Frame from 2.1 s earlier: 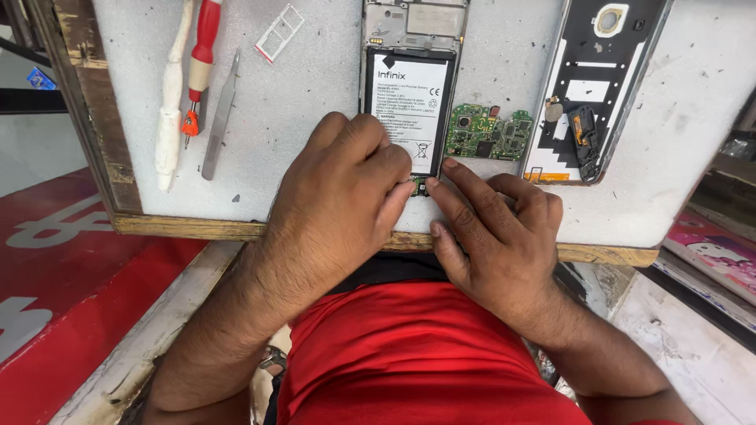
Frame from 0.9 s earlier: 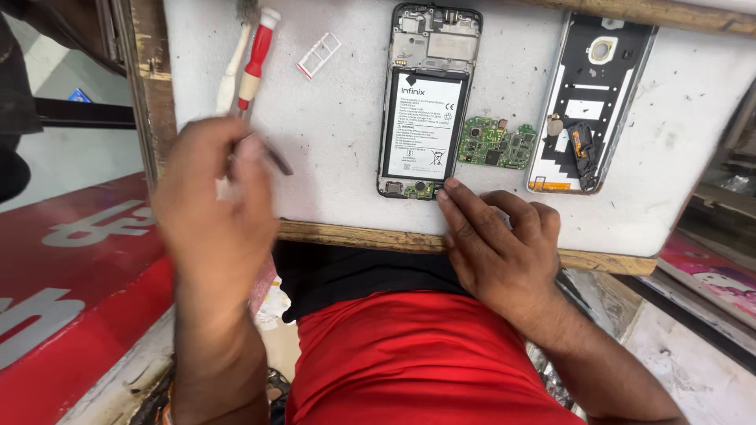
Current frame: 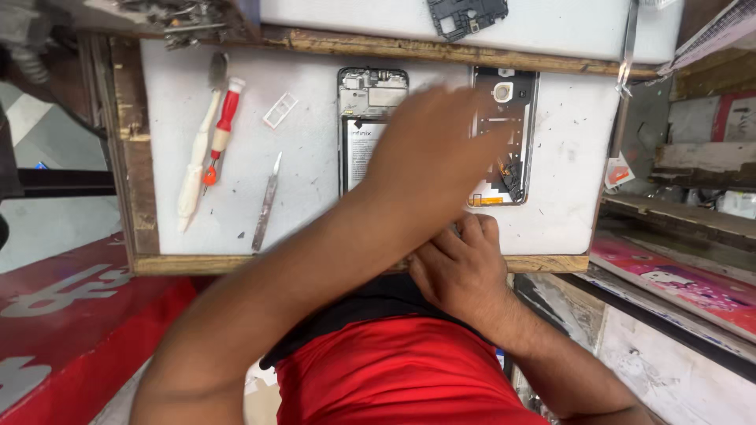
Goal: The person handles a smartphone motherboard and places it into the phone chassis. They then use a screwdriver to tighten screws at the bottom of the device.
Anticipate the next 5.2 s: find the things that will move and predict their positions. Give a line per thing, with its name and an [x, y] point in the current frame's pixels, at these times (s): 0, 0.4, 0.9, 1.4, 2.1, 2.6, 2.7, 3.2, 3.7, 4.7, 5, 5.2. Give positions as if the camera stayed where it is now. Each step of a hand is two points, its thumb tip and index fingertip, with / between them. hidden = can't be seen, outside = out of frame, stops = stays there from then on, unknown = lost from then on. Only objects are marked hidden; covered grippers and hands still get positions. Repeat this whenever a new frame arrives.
curved metal tweezers: [630, 41] [487, 133] [350, 222] [354, 229] [374, 216] stops
left hand: [484, 161]/[505, 129] [704, 71]/[711, 59] [353, 225]/[356, 207] [360, 223]/[362, 217] [366, 221]/[366, 208] [360, 221]/[353, 215] [361, 221]/[351, 216] [366, 221]/[357, 216] [359, 222]/[352, 215] stops
right hand: [416, 255]/[413, 237] [419, 253]/[413, 230] [417, 247]/[408, 215] [413, 250]/[405, 218] [411, 252]/[404, 219] [410, 250]/[402, 220] [409, 252]/[401, 221] [420, 251]/[394, 222] [420, 251]/[402, 229] [427, 254]/[397, 221] stops

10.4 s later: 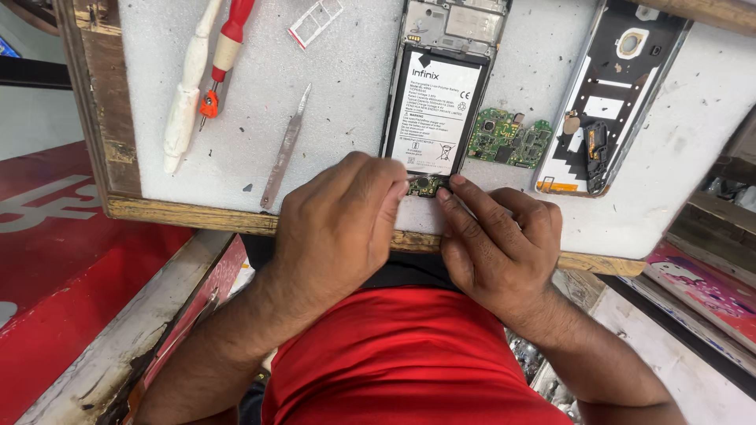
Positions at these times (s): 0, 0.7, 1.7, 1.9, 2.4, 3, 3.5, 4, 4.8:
curved metal tweezers: [411, 178] [461, 158] [387, 199] [385, 198] hidden hidden hidden [405, 200] [412, 179]
left hand: [410, 188]/[399, 175] [436, 187]/[414, 175] [403, 206]/[418, 181] [400, 208]/[416, 182] [407, 214]/[415, 183] [412, 214]/[423, 187] [419, 210]/[428, 184] [424, 214]/[432, 191] [439, 192]/[445, 164]

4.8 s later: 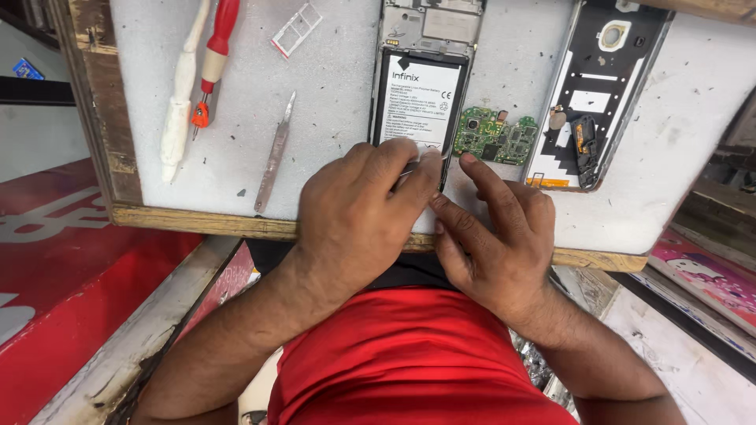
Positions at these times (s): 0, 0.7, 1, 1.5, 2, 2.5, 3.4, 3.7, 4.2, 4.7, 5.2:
curved metal tweezers: [404, 175] [342, 150] [316, 140] [272, 123] [244, 141] stops
small black speaker cover: [585, 146] [585, 146] [585, 146] [585, 146] [585, 146] [585, 146] [585, 146] [585, 146] [585, 146] [579, 137] [592, 162]
left hand: [428, 186]/[432, 157] [447, 215]/[443, 193] [440, 229]/[440, 212] [267, 150]/[258, 120] [391, 214]/[408, 183] [398, 208]/[406, 179] [391, 202]/[400, 173] [385, 199]/[395, 169] [340, 152]/[343, 132] [337, 151]/[339, 133] [305, 196]/[305, 179]
right hand: [445, 223]/[441, 200] [463, 227]/[459, 213] [488, 218]/[480, 208] [454, 211]/[449, 187] [445, 209]/[447, 182] [444, 212]/[441, 182] [443, 212]/[435, 177] [442, 214]/[435, 177] [550, 195]/[549, 183] [574, 169]/[601, 149] [598, 171]/[615, 173]

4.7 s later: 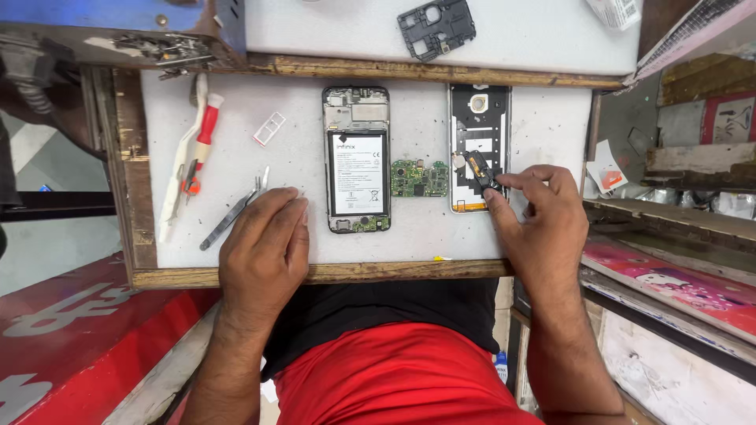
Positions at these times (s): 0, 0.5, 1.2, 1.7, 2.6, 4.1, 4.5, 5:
small black speaker cover: [482, 172] [491, 188] [363, 250] [351, 236] [362, 226] [353, 230] [353, 230] [359, 225]
left hand: [301, 212]/[299, 198] [281, 251]/[279, 236] [360, 266]/[347, 237] [337, 250]/[326, 226] [343, 240]/[334, 219] [342, 251]/[330, 229] [342, 250]/[330, 229] [341, 241]/[334, 215]
right hand: [489, 196]/[503, 178] [500, 194]/[511, 193] [388, 264]/[383, 245] [421, 225]/[412, 214] [395, 227]/[393, 214] [409, 217]/[403, 213] [410, 217]/[403, 212] [392, 232]/[388, 218]

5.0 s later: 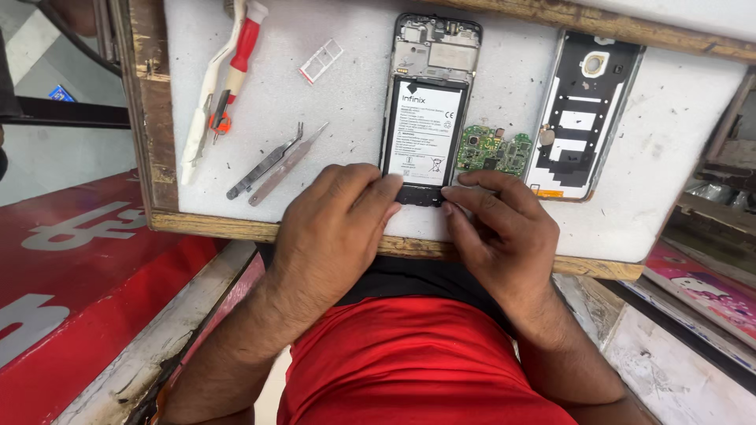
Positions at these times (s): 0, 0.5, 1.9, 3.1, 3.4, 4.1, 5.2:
straight metal tweezers: [287, 166] [287, 166] [287, 166] [287, 166] [299, 147] [339, 95] [339, 95]
red screwdriver: [239, 68] [239, 68] [239, 68] [239, 68] [239, 68] [239, 68] [265, 94]
left hand: [395, 211]/[391, 180] [390, 209]/[393, 187] [418, 236]/[425, 189] [309, 189]/[293, 161] [297, 168]/[283, 146] [211, 98]/[182, 71] [245, 129]/[228, 112]
right hand: [450, 208]/[450, 191] [447, 208]/[442, 190] [492, 230]/[473, 191] [445, 231]/[437, 200] [444, 228]/[439, 199] [462, 229]/[454, 212] [465, 231]/[456, 220]

